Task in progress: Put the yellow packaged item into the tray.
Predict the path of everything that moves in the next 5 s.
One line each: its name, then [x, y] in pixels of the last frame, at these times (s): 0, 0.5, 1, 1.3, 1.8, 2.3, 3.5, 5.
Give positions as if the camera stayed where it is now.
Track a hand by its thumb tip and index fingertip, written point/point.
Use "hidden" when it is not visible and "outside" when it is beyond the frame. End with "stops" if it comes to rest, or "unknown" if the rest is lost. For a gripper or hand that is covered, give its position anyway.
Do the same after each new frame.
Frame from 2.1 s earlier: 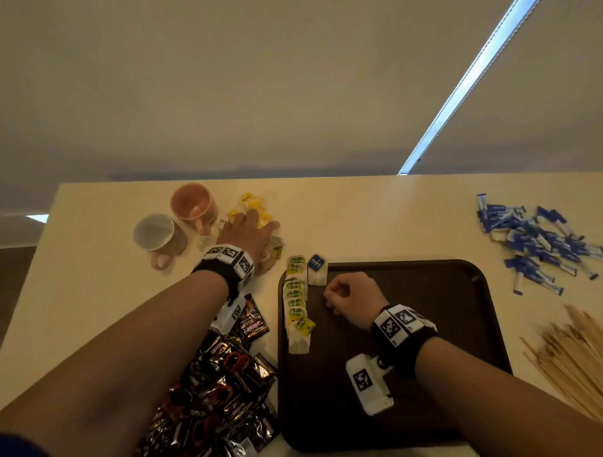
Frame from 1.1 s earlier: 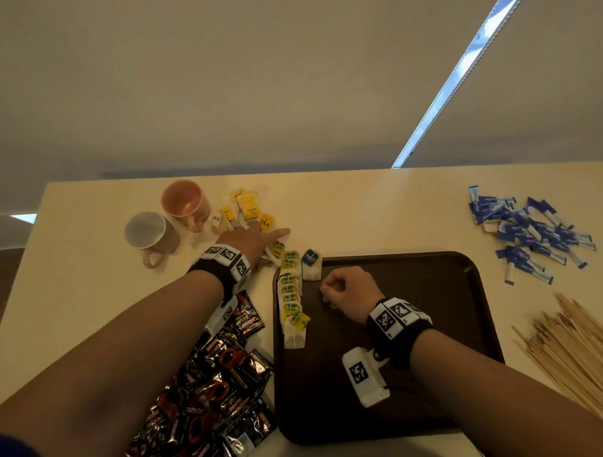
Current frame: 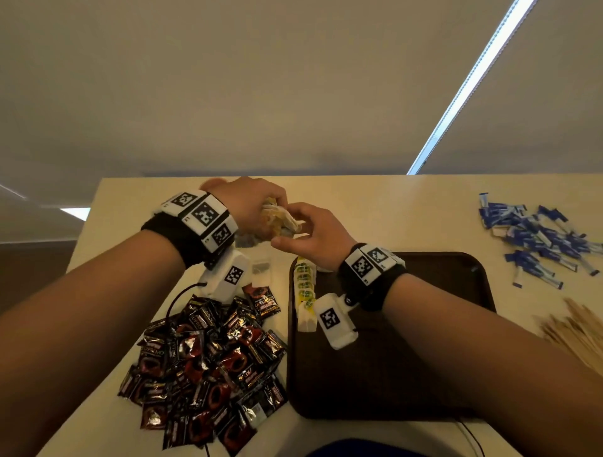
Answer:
bunch of tea bags: [279, 221] [331, 253] [368, 262] [365, 252] [337, 261] [324, 260] [328, 271] [276, 277]
tea bag with yellow-green tag: hidden hidden hidden hidden hidden [358, 252] [378, 274] [304, 327]
left hand: [279, 233]/[282, 214] [323, 285]/[333, 254] [365, 296]/[365, 243] [369, 280]/[349, 249] [349, 253]/[351, 251] [338, 246]/[336, 250] [335, 255]/[338, 263] [288, 260]/[293, 265]
right hand: [270, 239]/[280, 212] [310, 257]/[306, 252] [350, 271]/[344, 256] [355, 259]/[346, 245] [330, 265]/[319, 256] [337, 257]/[342, 240] [377, 261]/[371, 261] [317, 303]/[318, 299]

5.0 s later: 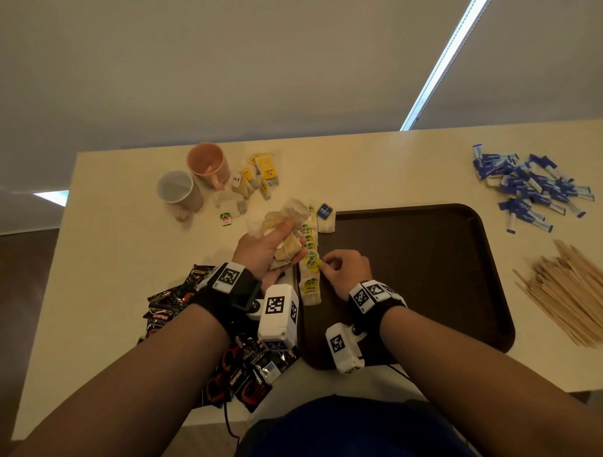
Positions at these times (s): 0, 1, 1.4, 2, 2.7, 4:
bunch of tea bags: [282, 236] [299, 248] [311, 256] [311, 246] [311, 241] [315, 252]
plain white tea bag: hidden [316, 220] [343, 232] [357, 226] hidden [348, 223]
left hand: [293, 217]/[296, 225] [310, 230]/[312, 234] [322, 237]/[324, 241] [319, 225]/[328, 235] [315, 222]/[323, 230] [320, 249]/[321, 236]
right hand: [322, 262]/[322, 259] [314, 225]/[312, 220] [352, 214]/[347, 216] [361, 210]/[359, 213] [327, 201]/[327, 200] [340, 222]/[339, 226]

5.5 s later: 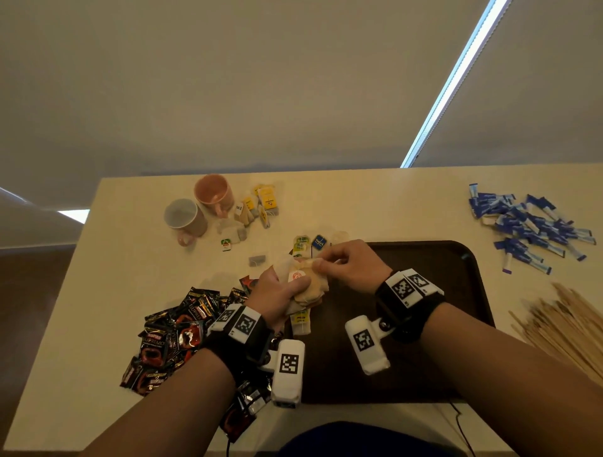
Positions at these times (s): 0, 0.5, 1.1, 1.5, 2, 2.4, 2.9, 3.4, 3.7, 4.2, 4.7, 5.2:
bunch of tea bags: [305, 284] [295, 288] [296, 288] [301, 286] [305, 290] [313, 297] [313, 297] [304, 291] [304, 286] stops
plain white tea bag: hidden hidden hidden hidden hidden [296, 268] [306, 257] [342, 249] [345, 271] [343, 264] hidden hidden
tea bag with round red tag: [301, 281] [291, 285] [295, 284] [301, 283] [307, 287] [314, 296] [314, 293] [303, 288] [303, 283] [303, 279] [307, 277] [313, 279]
left hand: [307, 280]/[307, 266] [298, 285]/[295, 272] [297, 289]/[298, 274] [301, 289]/[300, 273] [307, 293]/[309, 279] [322, 301]/[318, 288] [321, 296]/[316, 281] [306, 294]/[302, 279] [307, 287]/[303, 273] [310, 280]/[302, 268] [315, 279]/[309, 268] [307, 285]/[308, 274]
right hand: [314, 261]/[314, 265] [326, 261]/[326, 263] [330, 259]/[332, 261] [319, 261]/[319, 263] [309, 254]/[306, 247] [300, 258]/[300, 260] [311, 240]/[309, 246] [348, 231]/[346, 231] [347, 260]/[342, 258] [348, 261]/[356, 254] [310, 269]/[315, 265] [310, 276]/[314, 268]

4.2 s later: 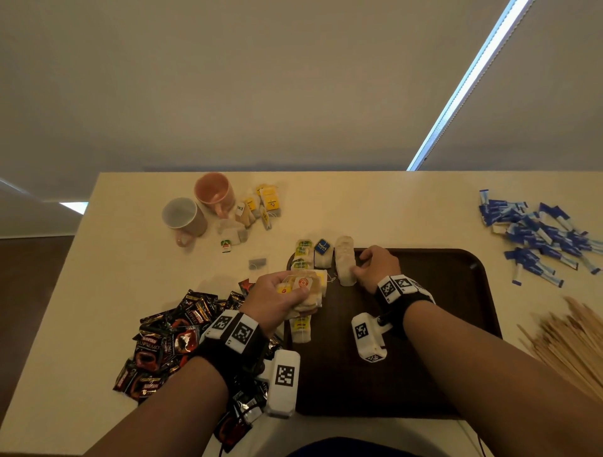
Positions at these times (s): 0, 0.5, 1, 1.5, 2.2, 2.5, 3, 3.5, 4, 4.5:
bunch of tea bags: [305, 289] [305, 293] [304, 295] [287, 296] [288, 285] [287, 288] [269, 286] [288, 287] [295, 288] [299, 292]
tea bag with round red tag: [304, 286] [309, 285] [315, 286] [319, 280] [344, 273] [337, 273] [318, 258] [349, 283] hidden hidden
white tea bag with green tag: hidden hidden hidden hidden [293, 280] [292, 283] [275, 281] [293, 282] [301, 282] [306, 287]
left hand: [312, 289]/[303, 274] [317, 288]/[311, 276] [308, 294]/[310, 282] [293, 287]/[297, 282] [287, 279]/[289, 274] [286, 280]/[289, 277] [272, 279]/[275, 276] [287, 278]/[291, 276] [298, 278]/[301, 274] [304, 282]/[308, 282]
right hand: [352, 267]/[360, 260] [312, 277]/[318, 273] [312, 285]/[316, 277] [322, 272]/[326, 269] [349, 267]/[351, 258] [338, 264]/[340, 259] [315, 248]/[316, 246] [346, 279]/[348, 275] [306, 271]/[309, 266] [304, 284]/[311, 276]

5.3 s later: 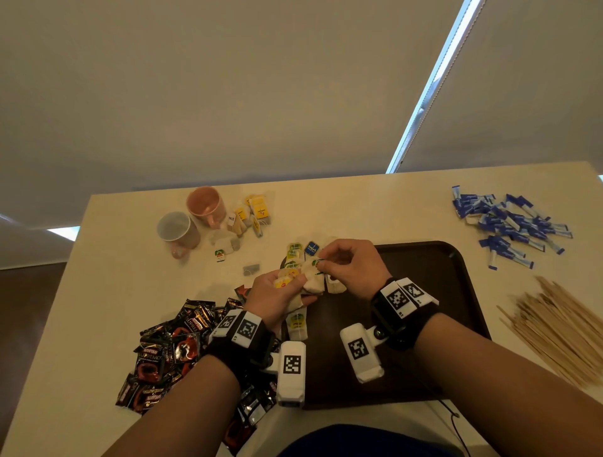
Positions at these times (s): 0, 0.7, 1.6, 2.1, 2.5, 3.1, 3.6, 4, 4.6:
bunch of tea bags: [290, 282] [290, 280] [290, 292] [287, 298] [295, 290] [279, 283] [296, 288] [297, 293] [302, 294]
white tea bag with green tag: [315, 278] [341, 294] hidden hidden hidden [339, 297] stops
left hand: [304, 276]/[308, 272] [291, 274]/[292, 273] [294, 286]/[302, 279] [291, 278]/[301, 281] [295, 289]/[305, 280] [280, 280]/[289, 274] [297, 278]/[306, 269] [309, 301]/[309, 278] [305, 294]/[306, 283]
right hand: [318, 265]/[319, 260] [343, 289]/[341, 286] [308, 274]/[311, 276] [289, 302]/[290, 301] [295, 277]/[300, 275] [319, 266]/[321, 268] [298, 272]/[300, 270] [300, 284]/[298, 275] [306, 281]/[306, 277]

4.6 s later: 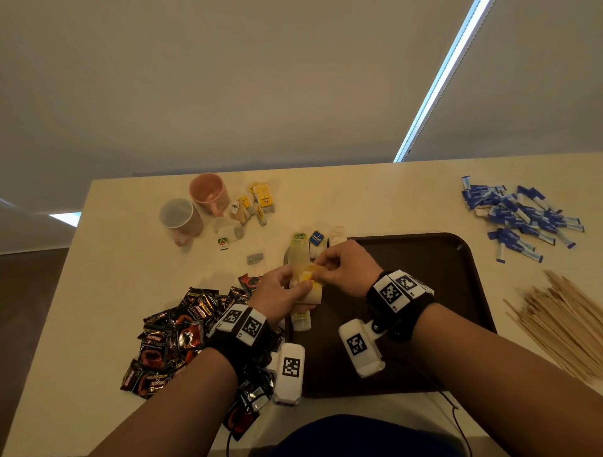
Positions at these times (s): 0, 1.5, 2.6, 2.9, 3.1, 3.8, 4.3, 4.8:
bunch of tea bags: [307, 285] [307, 270] [318, 254] [320, 256] [321, 256] [316, 248] stops
tea bag with blue tag: [317, 242] [345, 278] stops
left hand: [310, 285]/[311, 273] [313, 268]/[308, 260] [323, 278]/[308, 256] [308, 281]/[304, 269] [305, 279]/[304, 267] [304, 279]/[303, 267] [301, 280]/[301, 269] [293, 271]/[294, 265]
right hand: [311, 271]/[311, 267] [345, 281]/[344, 269] [321, 245]/[322, 242] [323, 247]/[327, 246] [326, 246]/[323, 245] [320, 242]/[319, 228] [320, 235]/[317, 229] [286, 217]/[292, 205]

